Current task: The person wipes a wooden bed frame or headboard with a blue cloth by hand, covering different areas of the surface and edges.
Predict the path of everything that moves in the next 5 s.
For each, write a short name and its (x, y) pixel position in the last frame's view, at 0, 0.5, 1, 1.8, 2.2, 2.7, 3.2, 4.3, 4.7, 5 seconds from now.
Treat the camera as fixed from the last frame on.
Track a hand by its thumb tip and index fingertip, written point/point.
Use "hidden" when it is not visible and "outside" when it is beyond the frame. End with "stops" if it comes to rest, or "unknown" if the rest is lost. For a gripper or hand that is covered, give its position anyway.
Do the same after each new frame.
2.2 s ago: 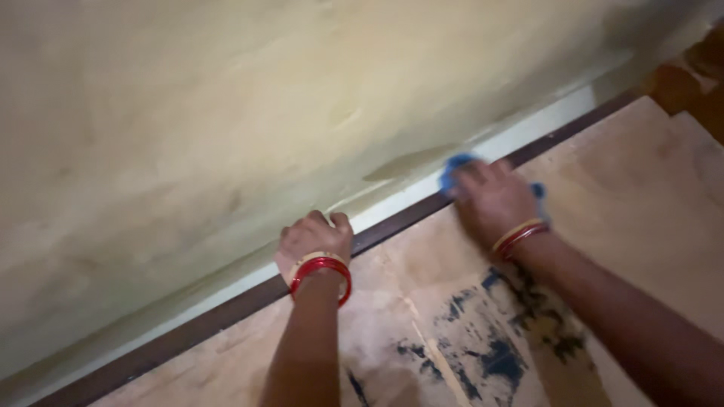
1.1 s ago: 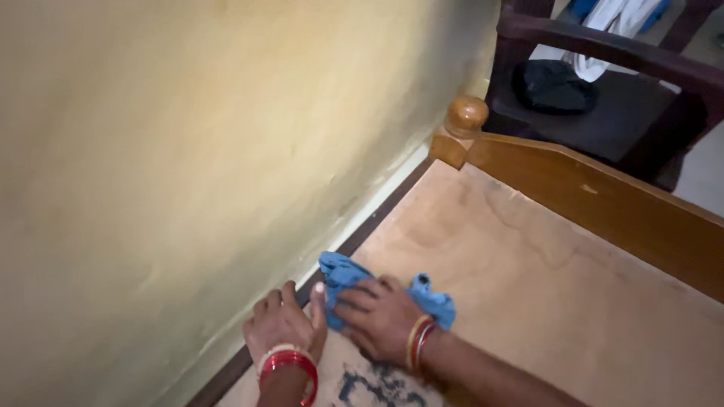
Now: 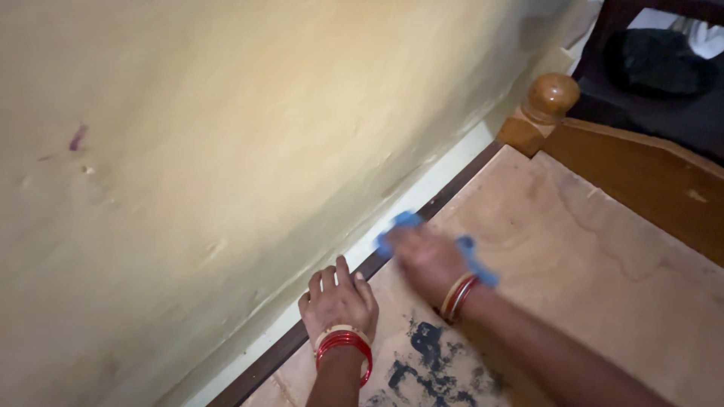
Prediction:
blue cloth: (430, 240) (453, 215) (451, 231) (416, 269) (418, 320) (341, 309) (298, 310) (438, 268) (426, 264) (316, 294)
left hand: (357, 276)/(336, 256) (356, 273)/(338, 259) (356, 275)/(337, 262) (351, 281)/(336, 268) (161, 392)/(140, 377) outside outside (246, 334)/(231, 348) stops
right hand: (409, 250)/(390, 235) (427, 226)/(412, 210) (416, 236)/(409, 225) (376, 262)/(369, 244) (337, 312)/(330, 285) (305, 334)/(301, 308) (306, 333)/(303, 313) (373, 270)/(370, 253) (360, 271)/(358, 248) (334, 302)/(323, 288)

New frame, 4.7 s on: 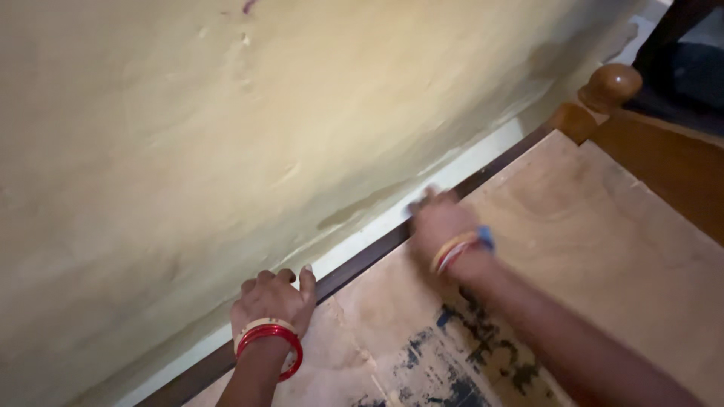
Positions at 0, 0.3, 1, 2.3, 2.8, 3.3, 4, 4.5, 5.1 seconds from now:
blue cloth: (482, 237) (375, 250) (376, 246) (330, 323) (364, 341) (192, 375) outside (262, 346) (185, 357)
left hand: (306, 270)/(288, 287) (308, 274)/(290, 288) (307, 271)/(290, 284) outside outside outside outside outside outside
right hand: (417, 235)/(416, 216) (392, 259)/(381, 246) (393, 261)/(381, 243) (300, 260)/(297, 275) (271, 324)/(281, 297) (200, 380)/(206, 351) outside (171, 336)/(196, 312) (94, 363)/(116, 343)

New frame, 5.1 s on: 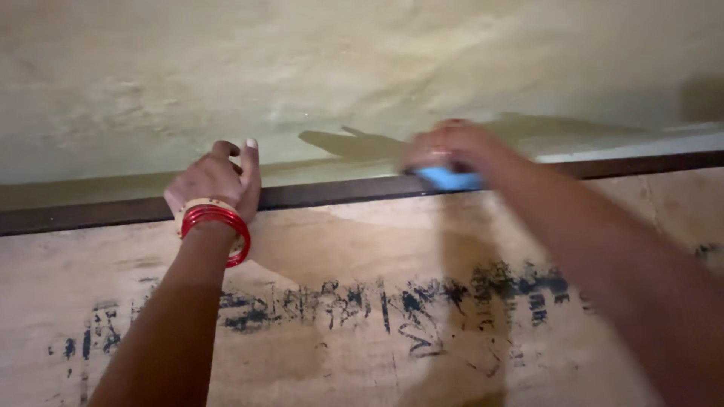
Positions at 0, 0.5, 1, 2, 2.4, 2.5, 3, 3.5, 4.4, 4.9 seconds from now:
blue cloth: (448, 179) (361, 202) (538, 203) (359, 190) (389, 184) (427, 184) (200, 209) (274, 217) (204, 227) (301, 226)
left hand: (247, 142)/(230, 156) (260, 155)/(237, 168) (244, 150)/(224, 169) (245, 184)/(247, 192) (239, 203)/(241, 207) (241, 191)/(237, 200) (125, 161)/(164, 155) (92, 225)/(68, 214) (72, 250)/(32, 236) (90, 248)/(54, 237)
right hand: (400, 151)/(401, 149) (317, 180)/(316, 182) (480, 168)/(481, 166) (336, 172)/(339, 161) (397, 204)/(390, 189) (422, 201)/(418, 186) (235, 239)/(225, 223) (284, 253)/(277, 236) (216, 259)/(206, 240) (296, 229)/(296, 217)

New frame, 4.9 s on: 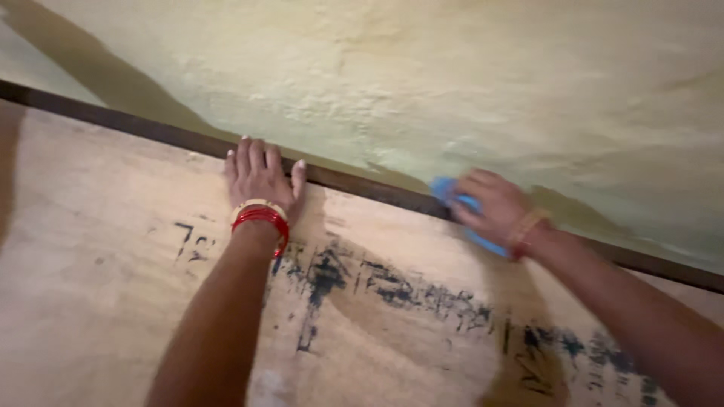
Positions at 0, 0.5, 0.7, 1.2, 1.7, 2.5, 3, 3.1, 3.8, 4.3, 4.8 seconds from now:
blue cloth: (462, 205) (600, 239) (455, 184) (574, 214) (492, 196) (485, 182) (553, 202) (475, 166) (663, 215) (615, 225) (446, 199)
left hand: (300, 165)/(270, 146) (432, 156)/(394, 163) (439, 136)/(411, 141) (429, 129)/(399, 130) (434, 131)/(406, 133) (413, 135)/(382, 143) (408, 134)/(381, 141) (407, 132)/(382, 140) (433, 138)/(402, 131) (563, 191)/(539, 165) (442, 106)/(418, 104)
right hand: (459, 205)/(457, 195) (527, 210)/(525, 205) (416, 186)/(413, 180) (536, 221)/(538, 219) (459, 176)/(457, 176) (483, 178)/(479, 172) (526, 176)/(517, 172) (451, 167)/(445, 156) (647, 198)/(648, 188) (617, 270)/(614, 252) (448, 259)/(432, 244)

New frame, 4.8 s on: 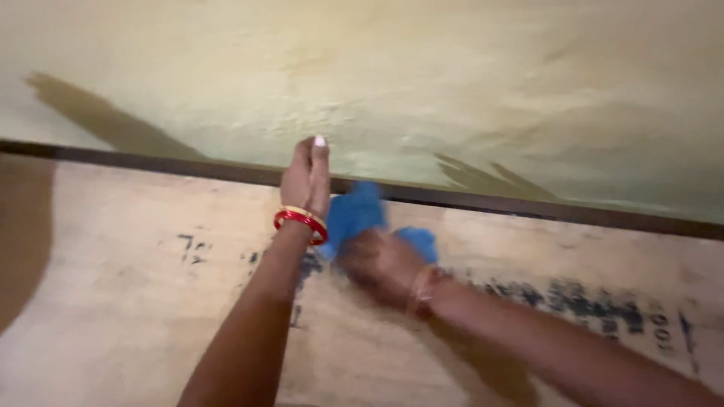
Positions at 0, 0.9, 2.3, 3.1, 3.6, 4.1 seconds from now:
blue cloth: (362, 220) (333, 170) (516, 231) (559, 194) (659, 166) outside
left hand: (325, 142)/(317, 142) (285, 142)/(310, 148) (448, 185)/(434, 192) (499, 187)/(479, 196) (580, 179)/(554, 168) outside
right hand: (372, 275)/(354, 264) (341, 171)/(337, 154) (495, 195)/(496, 193) (564, 195)/(561, 192) (669, 179)/(656, 165) outside

